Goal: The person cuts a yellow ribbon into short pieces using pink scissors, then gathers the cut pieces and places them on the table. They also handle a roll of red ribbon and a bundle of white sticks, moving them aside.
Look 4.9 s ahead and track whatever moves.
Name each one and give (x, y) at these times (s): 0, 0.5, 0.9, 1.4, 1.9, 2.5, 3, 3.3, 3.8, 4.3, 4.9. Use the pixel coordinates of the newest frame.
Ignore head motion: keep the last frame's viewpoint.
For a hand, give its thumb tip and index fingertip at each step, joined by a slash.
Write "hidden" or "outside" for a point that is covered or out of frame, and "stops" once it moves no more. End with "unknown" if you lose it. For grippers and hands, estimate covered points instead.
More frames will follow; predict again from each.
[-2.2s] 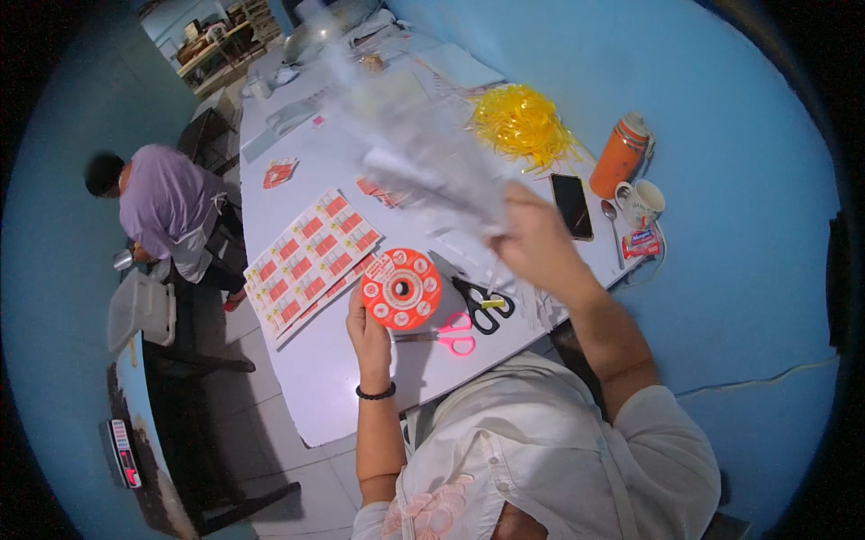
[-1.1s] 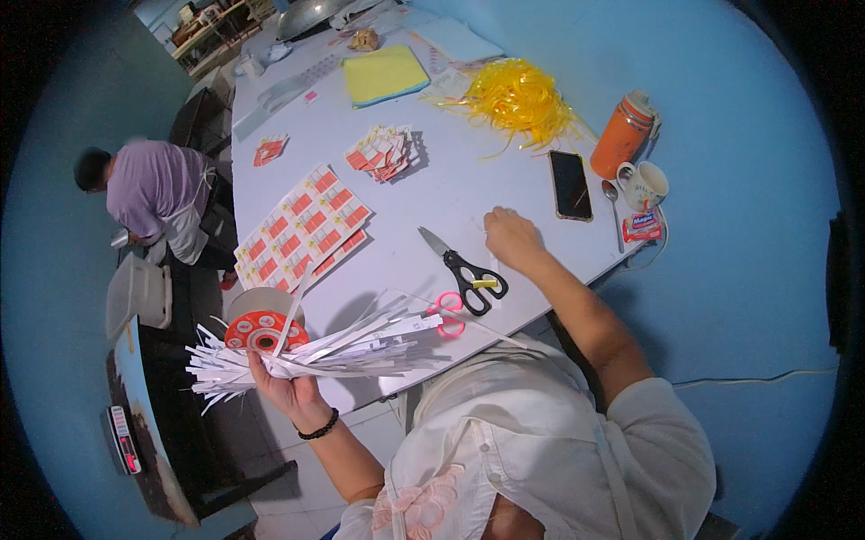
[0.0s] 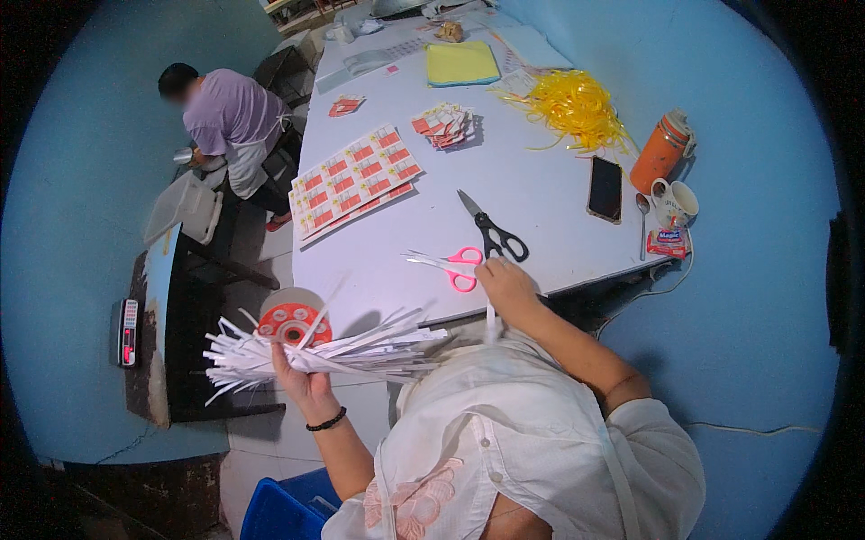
red ribbon spool: (293, 325) (379, 264) (336, 318) (271, 364) (279, 356) (278, 400) (287, 414) (283, 452) (260, 408) (269, 370) (234, 295)
bundle of white paper strips: (314, 356) (343, 304) (322, 352) (301, 387) (305, 382) (306, 418) (311, 428) (314, 463) (283, 425) (291, 382) (245, 308)
pink scissors: (454, 266) (454, 266) (454, 266) (480, 228) (519, 196) stops
black scissors: (492, 229) (492, 229) (492, 229) (513, 214) (545, 187) stops
stack of red printed label sheets: (353, 182) (353, 182) (353, 182) (353, 182) (353, 182) (350, 183) (360, 175) (372, 186) (377, 187) (373, 186) (392, 187)
left hand: (271, 340)/(279, 320) (324, 292)/(354, 273) (309, 339)/(325, 318) (256, 381)/(262, 361) (262, 374)/(268, 354) (266, 419)/(267, 399) (280, 436)/(276, 415) (282, 476)/(275, 459) (254, 430)/(251, 412) (257, 387)/(258, 372) (217, 303)/(227, 295)
right hand: (483, 281)/(483, 277) (378, 309)/(371, 298) (374, 366)/(363, 359) (474, 249)/(469, 226) (467, 228)/(461, 202) (419, 175)/(408, 170) (408, 180)/(396, 176) (426, 192)/(413, 189) (436, 204)/(423, 193) (418, 233)/(399, 217) (395, 280)/(377, 278)

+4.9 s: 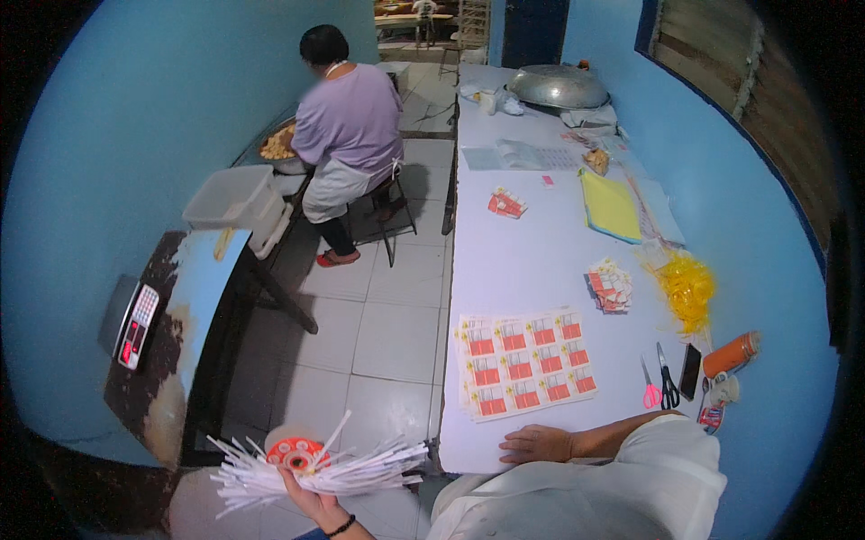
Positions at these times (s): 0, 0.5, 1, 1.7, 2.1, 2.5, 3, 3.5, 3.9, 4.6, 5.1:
red ribbon spool: (297, 452) (236, 431) (241, 364) (330, 184) (401, 114) (446, 77) (437, 65) (417, 72) (392, 82) (395, 59) (406, 51)
bundle of white paper strips: (318, 475) (230, 456) (211, 383) (306, 195) (382, 124) (428, 87) (422, 74) (404, 80) (382, 87) (390, 64) (401, 56)
left hand: (274, 465)/(282, 446) (213, 438)/(222, 427) (214, 366)/(227, 360) (310, 173)/(322, 173) (389, 101)/(400, 107) (435, 69)/(442, 74) (427, 58)/(432, 62) (409, 67)/(413, 71) (383, 77)/(386, 81) (389, 56)/(393, 60) (400, 48)/(401, 52)
right hand: (523, 462)/(503, 458) (357, 455)/(345, 428) (266, 424)/(272, 390) (373, 258)/(386, 241) (429, 221)/(444, 218) (479, 188)/(492, 187) (515, 152)/(526, 153) (485, 111)/(490, 111) (458, 85)/(461, 85) (451, 61)/(454, 62) (471, 99)/(475, 102)

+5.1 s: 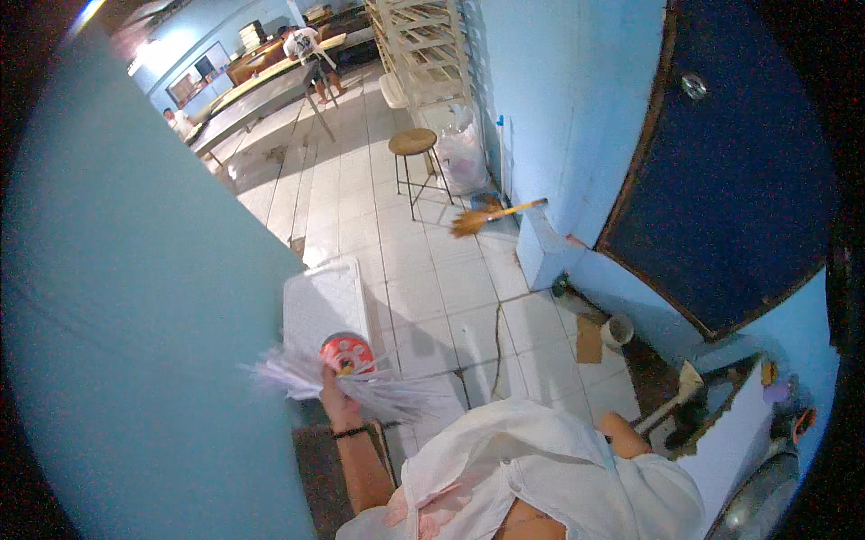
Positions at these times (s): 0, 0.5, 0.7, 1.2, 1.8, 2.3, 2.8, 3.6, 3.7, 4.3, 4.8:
red ribbon spool: (346, 355) (372, 190) (368, 159) (423, 103) (466, 123) hidden hidden hidden hidden hidden hidden
bundle of white paper strips: (345, 386) (361, 212) (359, 177) (413, 115) (456, 123) (468, 139) (464, 145) hidden hidden hidden hidden
left hand: (324, 365)/(332, 357) (354, 191)/(359, 190) (354, 158)/(357, 162) (413, 101)/(412, 102) (465, 120)/(459, 121) (468, 152)/(461, 145) (404, 192)/(405, 194) (497, 220)/(505, 223) (510, 227)/(518, 232) (589, 382)/(591, 385) outside
right hand: (594, 427)/(597, 421) (552, 274)/(555, 272) (514, 181)/(516, 179) (533, 251)/(537, 256) (502, 238)/(508, 243) (468, 221)/(475, 227) (453, 226)/(458, 232) (395, 288)/(389, 291) (402, 292)/(396, 295) (430, 400)/(424, 401) (465, 532)/(460, 534)

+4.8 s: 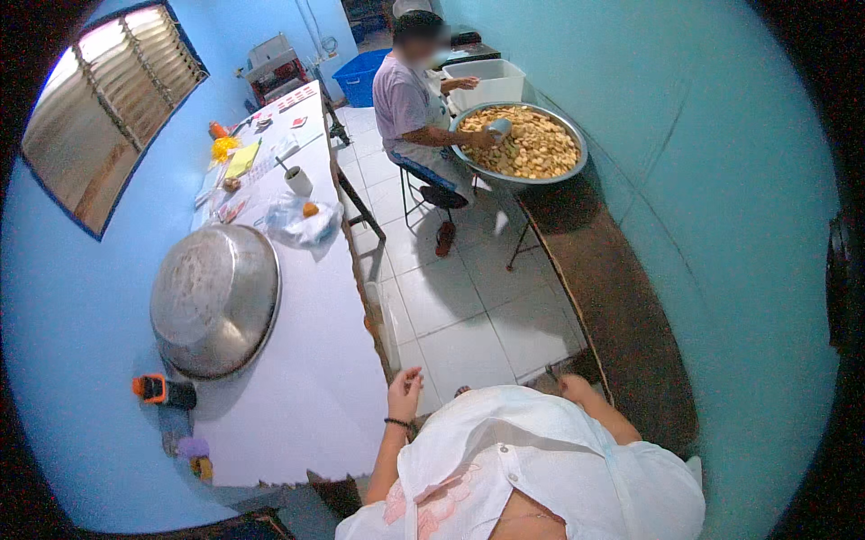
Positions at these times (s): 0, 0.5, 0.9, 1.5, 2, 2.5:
pack of clear plastic bags: (274, 154) (274, 154) (274, 154) (283, 154) (282, 167) (279, 205)
left hand: (419, 377)/(419, 370) (410, 252)/(408, 247) (365, 208)/(362, 208) (313, 149)/(314, 152) (301, 163)/(292, 179) (291, 200)/(288, 217)
right hand: (558, 391)/(560, 385) (541, 296)/(543, 296) (398, 177)/(397, 179) (312, 143)/(307, 140) (303, 155)/(297, 157) (275, 168)/(267, 173)

